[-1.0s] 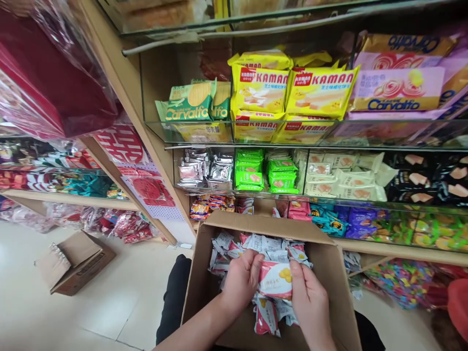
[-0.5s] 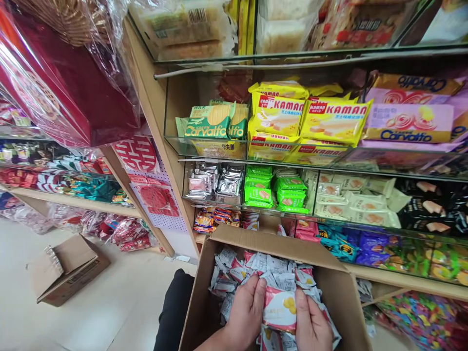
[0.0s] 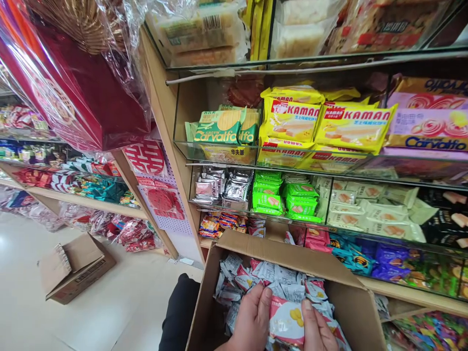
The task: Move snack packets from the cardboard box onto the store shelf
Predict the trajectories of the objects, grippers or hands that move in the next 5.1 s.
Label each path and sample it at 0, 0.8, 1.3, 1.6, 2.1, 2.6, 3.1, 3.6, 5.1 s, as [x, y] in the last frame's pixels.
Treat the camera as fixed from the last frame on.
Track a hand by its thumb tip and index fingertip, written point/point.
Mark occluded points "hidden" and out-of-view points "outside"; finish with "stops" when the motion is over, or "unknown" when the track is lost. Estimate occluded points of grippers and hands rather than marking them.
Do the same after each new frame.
red and white snack packet: [288, 321] [298, 309] [273, 235] [254, 230] [253, 230] [256, 230] [256, 230] hidden hidden
red and white snack packet: [290, 237] [290, 237] [290, 237] [290, 237] [290, 237] [299, 241] [314, 248] [304, 296] [299, 308]
open cardboard box of snack packets: [284, 317] [284, 317] [276, 308] [270, 301] [271, 304] [276, 306] [277, 324] [287, 330] [287, 330]
left hand: [269, 286]/[265, 306] [270, 278]/[271, 279] [250, 255]/[240, 249] [247, 252]/[239, 249] [246, 253]/[240, 249] [248, 253]/[240, 249] [253, 257]/[248, 243] [302, 277]/[300, 271] [281, 289]/[278, 304]
right hand: [303, 297]/[292, 300] [305, 300]/[303, 296] [277, 239]/[275, 234] [259, 237]/[256, 231] [254, 238]/[255, 227] [274, 235]/[274, 233] [320, 255]/[316, 241] [320, 288]/[313, 290] [306, 303]/[303, 288]

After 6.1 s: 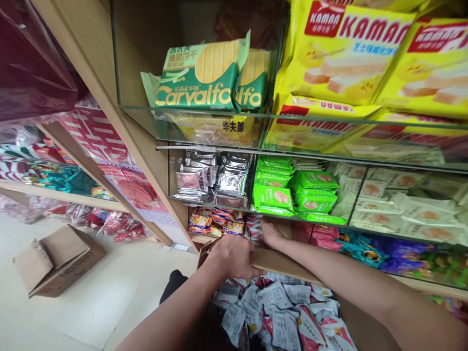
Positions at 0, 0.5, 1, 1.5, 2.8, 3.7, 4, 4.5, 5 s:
red and white snack packet: hidden hidden hidden [317, 342] outside outside outside outside outside
open cardboard box of snack packets: [282, 322] [279, 324] [287, 348] outside stops
left hand: [263, 271]/[251, 257] [263, 270]/[253, 255] [263, 274]/[254, 254] [286, 337]/[300, 313] [308, 329]/[308, 342] [320, 321]/[321, 314] outside [309, 314]/[304, 324] [318, 329]/[312, 341]
right hand: [258, 235]/[257, 226] [255, 235]/[259, 228] [302, 339]/[296, 323] outside/[324, 332] outside outside/[334, 350] outside/[339, 338] [364, 347]/[351, 343] outside/[361, 342]

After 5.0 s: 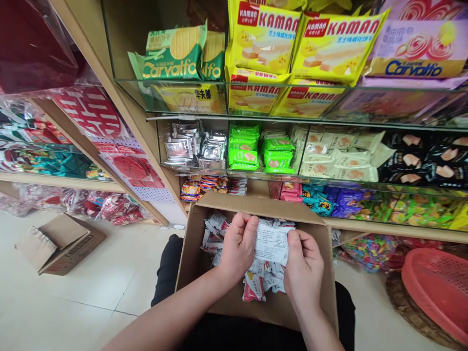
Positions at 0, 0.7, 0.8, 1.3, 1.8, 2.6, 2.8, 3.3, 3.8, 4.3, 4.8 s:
red and white snack packet: [271, 244] [266, 244] [265, 244] [266, 251] [248, 243] [250, 243] [250, 241] [254, 247] [265, 202] [233, 193] [233, 195]
open cardboard box of snack packets: [257, 263] [257, 263] [257, 263] [257, 263] [257, 263] [257, 263] [257, 263] [257, 263] [255, 271] [250, 249] [250, 248]
left hand: [255, 218]/[255, 229] [250, 219]/[251, 230] [250, 219]/[250, 230] [259, 267]/[270, 232] [263, 252]/[245, 215] [246, 226]/[253, 233] [243, 225]/[248, 231] [258, 244]/[255, 232] [232, 219]/[238, 207] [231, 217]/[234, 211] [231, 214]/[232, 211]
right hand: [292, 235]/[289, 235] [288, 237]/[286, 238] [287, 237]/[285, 238] [271, 241]/[270, 244] [259, 244]/[258, 233] [262, 244]/[268, 228] [263, 243]/[266, 236] [270, 241]/[269, 235] [271, 209]/[270, 199] [239, 200]/[234, 194] [234, 198]/[236, 195]

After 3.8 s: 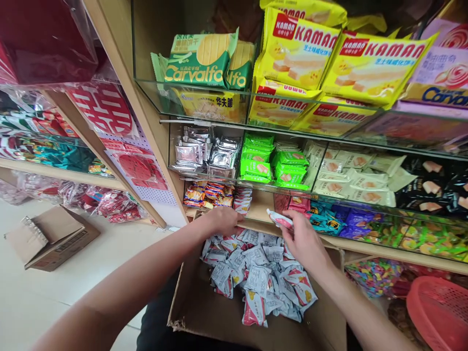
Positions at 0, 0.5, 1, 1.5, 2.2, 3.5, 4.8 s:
red and white snack packet: [280, 219] [240, 202] [239, 204] [238, 203] [239, 204] [244, 198] hidden
red and white snack packet: hidden hidden hidden hidden hidden [271, 286] [266, 278]
open cardboard box of snack packets: [260, 291] [255, 263] [256, 259] [254, 257] [253, 255] [272, 291] [272, 291]
left hand: [240, 232]/[246, 219] [238, 229]/[240, 223] [239, 226]/[239, 222] [240, 228]/[240, 222] [240, 228]/[240, 222] [255, 257]/[264, 234] [255, 250]/[248, 267]
right hand: [283, 226]/[282, 214] [244, 209]/[239, 203] [239, 207]/[241, 203] [240, 211]/[239, 203] [242, 213]/[245, 206] [279, 282]/[272, 275] [284, 264]/[275, 276]

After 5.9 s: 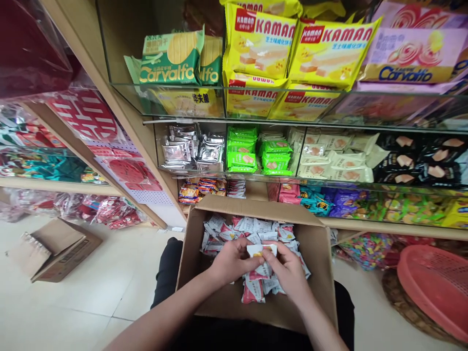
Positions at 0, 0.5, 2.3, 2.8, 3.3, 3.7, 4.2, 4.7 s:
open cardboard box of snack packets: [257, 268] [257, 268] [235, 236] [236, 233] [244, 251] [255, 264] [255, 269] [257, 275]
left hand: [264, 259]/[256, 256] [257, 249]/[251, 239] [233, 219]/[228, 214] [233, 217]/[227, 214] [234, 218]/[231, 214] [234, 220]/[229, 214] [234, 226]/[238, 208] [246, 237]/[247, 231]
right hand: [266, 251]/[265, 242] [271, 247]/[271, 254] unknown

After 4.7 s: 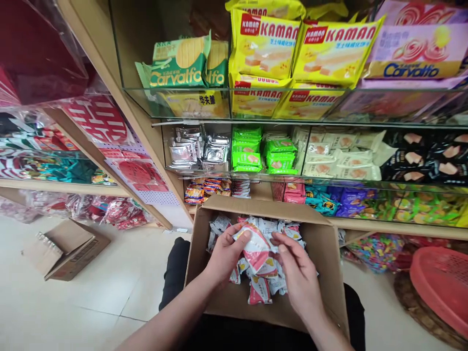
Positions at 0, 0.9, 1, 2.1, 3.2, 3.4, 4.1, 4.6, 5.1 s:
red and white snack packet: [255, 246] [258, 256] [253, 256] [261, 250] [262, 191] hidden hidden hidden hidden
open cardboard box of snack packets: [266, 269] [266, 269] [266, 269] [266, 269] [257, 257] [249, 247] [247, 238] [259, 263] [259, 267]
left hand: [252, 231]/[253, 226] [247, 233]/[250, 238] [251, 236]/[252, 239] [247, 238]/[246, 247] [232, 215]/[226, 211] [232, 212]/[224, 211] [232, 212]/[224, 211] [231, 215]/[224, 211] [232, 221]/[237, 203]
right hand: [280, 247]/[273, 234] [275, 253]/[275, 271] [267, 256]/[266, 260] [277, 246]/[274, 255] [263, 189]/[264, 188] unknown

